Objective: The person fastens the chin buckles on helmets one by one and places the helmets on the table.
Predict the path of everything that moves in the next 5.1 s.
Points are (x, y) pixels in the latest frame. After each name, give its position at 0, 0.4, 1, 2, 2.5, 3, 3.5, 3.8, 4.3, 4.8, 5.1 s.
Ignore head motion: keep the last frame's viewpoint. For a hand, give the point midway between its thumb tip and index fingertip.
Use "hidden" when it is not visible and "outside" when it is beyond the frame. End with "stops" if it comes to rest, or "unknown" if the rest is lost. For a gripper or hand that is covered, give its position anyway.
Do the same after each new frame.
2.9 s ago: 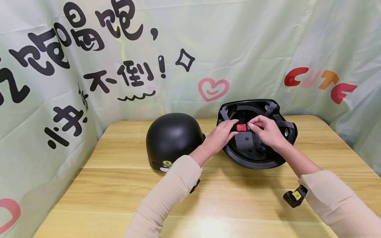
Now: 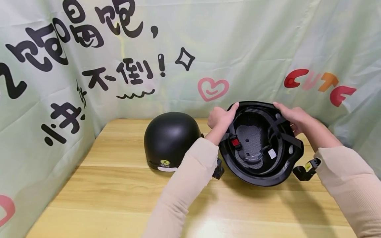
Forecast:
black helmet: (260, 143) (257, 143) (258, 141) (253, 127) (261, 118) (255, 124) (254, 126) (255, 127) (254, 131) (252, 134) (249, 136)
left hand: (236, 110) (239, 107) (244, 105) (254, 108) (257, 117) (250, 132) (240, 131) (240, 133) (241, 136) (236, 137) (233, 138)
right hand: (286, 110) (285, 111) (291, 114) (295, 121) (307, 112) (291, 122) (286, 126) (286, 129) (287, 134) (283, 139) (279, 142)

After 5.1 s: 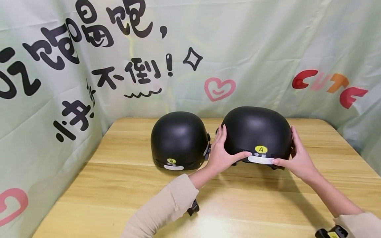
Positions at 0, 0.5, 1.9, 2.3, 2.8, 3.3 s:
black helmet: (257, 136) (254, 140) (253, 143) (254, 144) (255, 143) (258, 144)
left hand: (240, 138) (236, 144) (240, 152) (242, 152) (243, 151) (246, 152)
right hand: (286, 142) (281, 148) (280, 154) (281, 154) (283, 153) (286, 154)

